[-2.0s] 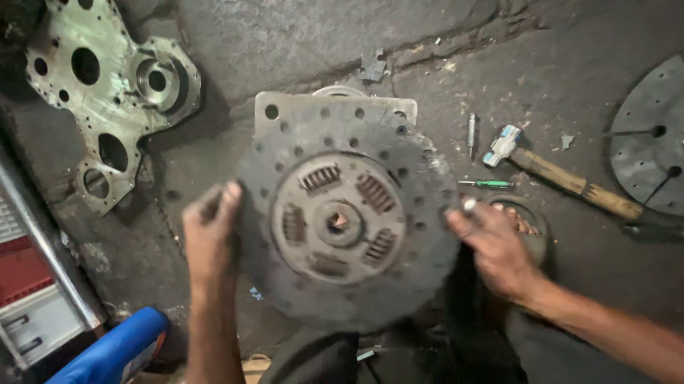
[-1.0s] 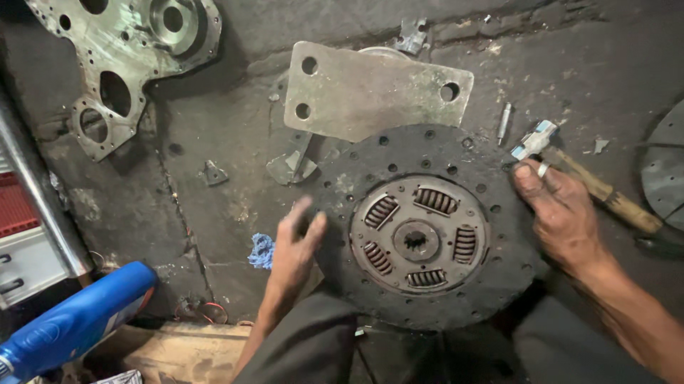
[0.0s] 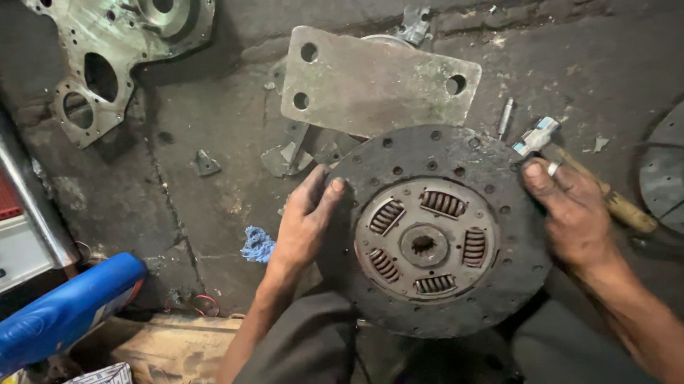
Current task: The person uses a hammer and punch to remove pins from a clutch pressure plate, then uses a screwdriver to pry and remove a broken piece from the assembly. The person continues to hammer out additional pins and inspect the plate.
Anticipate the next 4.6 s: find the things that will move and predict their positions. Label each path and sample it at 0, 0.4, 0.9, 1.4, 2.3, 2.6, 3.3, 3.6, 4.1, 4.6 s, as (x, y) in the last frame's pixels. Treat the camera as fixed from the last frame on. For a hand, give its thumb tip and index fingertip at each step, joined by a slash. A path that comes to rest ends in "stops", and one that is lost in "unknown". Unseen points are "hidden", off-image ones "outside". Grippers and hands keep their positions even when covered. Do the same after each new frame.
clutch disc with five hub springs: (423, 244) (426, 243) (420, 245) (426, 250) (423, 249) (417, 204) (413, 199) (398, 222) (396, 233) (373, 213)
short steel punch: (506, 117) (506, 117) (508, 96) (472, 129) (459, 128) (454, 56) (483, 59) (477, 96) (480, 132) (450, 107)
left hand: (338, 186)/(327, 174) (339, 182)/(349, 176) (335, 183)/(349, 172) (338, 185)/(344, 173) (340, 174)/(343, 171) (336, 115)/(350, 120) (342, 103)/(339, 113) (348, 123)/(336, 129) (343, 135)/(341, 141) (321, 128)/(328, 133)
right hand: (528, 181)/(519, 160) (581, 121)/(530, 140) (501, 104)/(519, 95) (458, 136)/(475, 119) (454, 136)/(463, 114) (443, 69)/(462, 44) (461, 74)/(483, 51) (452, 97)/(482, 72) (449, 128)/(478, 113) (441, 123)/(462, 101)

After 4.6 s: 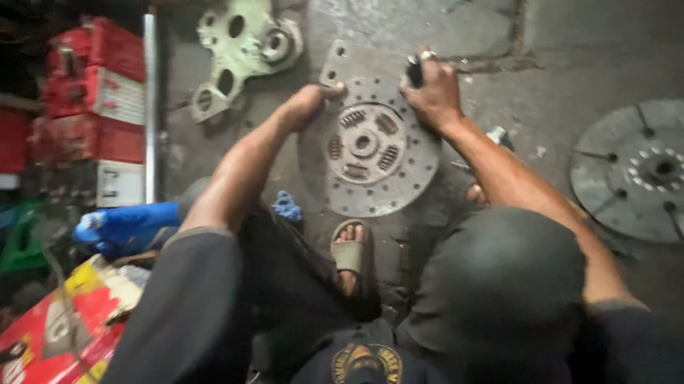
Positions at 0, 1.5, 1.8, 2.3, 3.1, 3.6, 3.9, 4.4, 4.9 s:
clutch disc with five hub springs: (363, 144) (387, 136) (383, 142) (388, 136) (384, 137) stops
short steel punch: (414, 70) (449, 76) (451, 76) (462, 80) (457, 82) (445, 75) (419, 62) (395, 42) (398, 51)
wooden-handled hammer: (524, 167) (524, 167) (524, 167) (524, 167) (524, 167) (524, 167) (524, 167) (524, 167) (540, 167)
left hand: (346, 96)/(351, 108) (370, 84)/(351, 91) (365, 94)/(351, 74) (369, 84)/(359, 73) (374, 91)/(372, 68) (402, 78)/(404, 44) (416, 72)/(424, 37) (404, 54)/(400, 20) (409, 55)/(408, 40)
right hand: (410, 82)/(422, 70) (439, 78)/(454, 69) (449, 74)/(458, 69) (456, 80)/(468, 75) (457, 78)/(468, 77) (436, 77)/(443, 69) (427, 70)/(425, 51) (502, 53)/(515, 37) (514, 164)/(533, 146)

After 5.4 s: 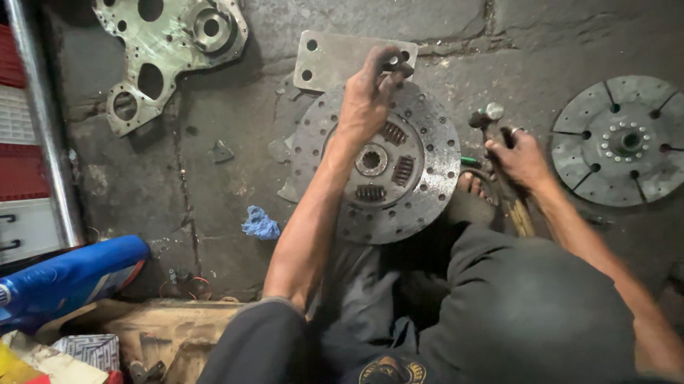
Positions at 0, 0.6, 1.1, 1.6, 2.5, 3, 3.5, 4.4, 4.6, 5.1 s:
short steel punch: (391, 67) (394, 74) (395, 74) (399, 75) (399, 78) (399, 80) (395, 79) stops
wooden-handled hammer: (507, 171) (481, 118) (467, 118) (456, 110) (468, 73) (470, 95) (452, 154) (469, 115) (457, 123) (453, 135)
left hand: (396, 77)/(395, 51) (388, 83)/(391, 58) (389, 87)/(393, 65) (402, 87)/(400, 65) (397, 87)/(397, 70) (394, 87)/(396, 67) (387, 94)/(392, 60) (395, 82)/(393, 71) (393, 83)/(394, 71) (394, 85)/(394, 59)
right hand: (488, 143)/(497, 144) (440, 73)/(453, 81) (419, 76)/(446, 80) (408, 63)/(418, 60) (431, 58)/(437, 64) (427, 36)/(432, 62) (400, 109)/(424, 111) (414, 67)/(439, 77) (392, 67)/(416, 73) (394, 78)/(414, 69)

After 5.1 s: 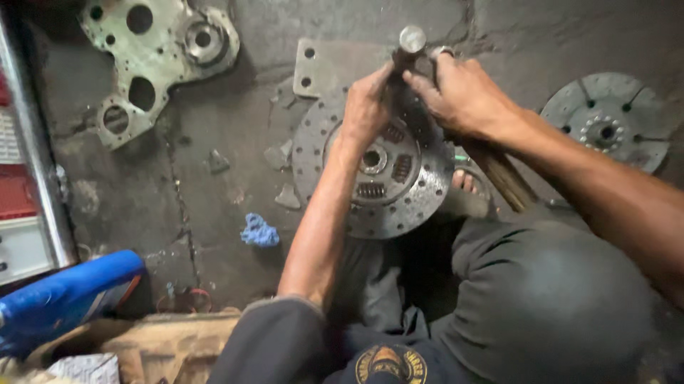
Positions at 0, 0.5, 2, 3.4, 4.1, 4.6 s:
wooden-handled hammer: (463, 128) (471, 134) (484, 126) (472, 138) (481, 84) (484, 79)
right hand: (406, 73)/(423, 65) (400, 71)/(424, 81) (420, 68)/(439, 71) (392, 71)/(409, 55) (447, 31)/(449, 63) (448, 8)/(440, 24)

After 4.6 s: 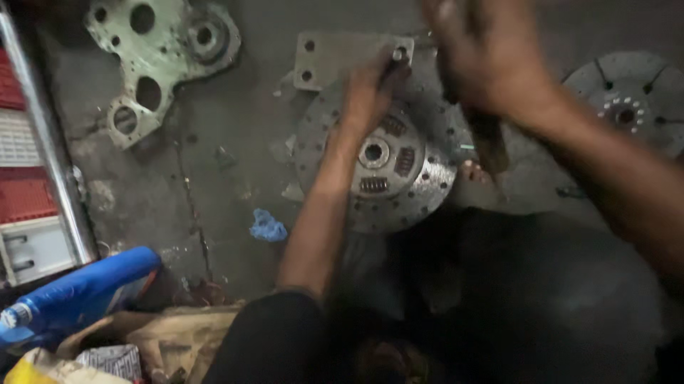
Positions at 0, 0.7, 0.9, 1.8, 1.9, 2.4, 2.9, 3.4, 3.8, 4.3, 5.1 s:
short steel punch: (395, 61) (395, 64) (395, 65) (397, 63) (396, 63) (395, 60) (394, 57) (397, 75) stops
wooden-handled hammer: (471, 69) (456, 107) (452, 65) (463, 68) (459, 102) (448, 107) (498, 93) (470, 108) (458, 114) (451, 114) (466, 86)
left hand: (398, 67)/(392, 48) (393, 76)/(394, 59) (396, 78)/(396, 62) (400, 74)/(398, 55) (395, 70)/(401, 47) (394, 69)/(397, 43) (398, 69)/(394, 48) (373, 69)/(383, 53) (376, 83)/(376, 64) (372, 78)/(366, 63) (372, 83)/(366, 71)
right hand: (430, 0)/(426, 16) (393, 50)/(422, 52) (416, 27)/(420, 34) (420, 16)/(426, 45) (406, 51)/(420, 78) (389, 50)/(402, 69) (435, 47)/(445, 12) (440, 90)/(451, 87) (432, 98)/(445, 93) (423, 85)/(441, 94) (442, 51)/(446, 78)

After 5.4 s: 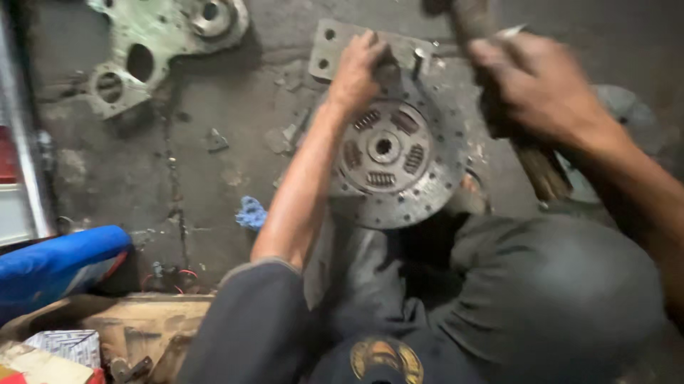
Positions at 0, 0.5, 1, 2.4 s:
clutch disc with five hub springs: (384, 146) (384, 146) (384, 146) (389, 132)
left hand: (388, 68)/(387, 54) (386, 67)/(382, 47) (394, 68)/(387, 48) (432, 196)/(444, 150)
right hand: (495, 58)/(497, 78) (485, 56)/(492, 80) (479, 66)/(491, 86) (591, 244)/(573, 235)

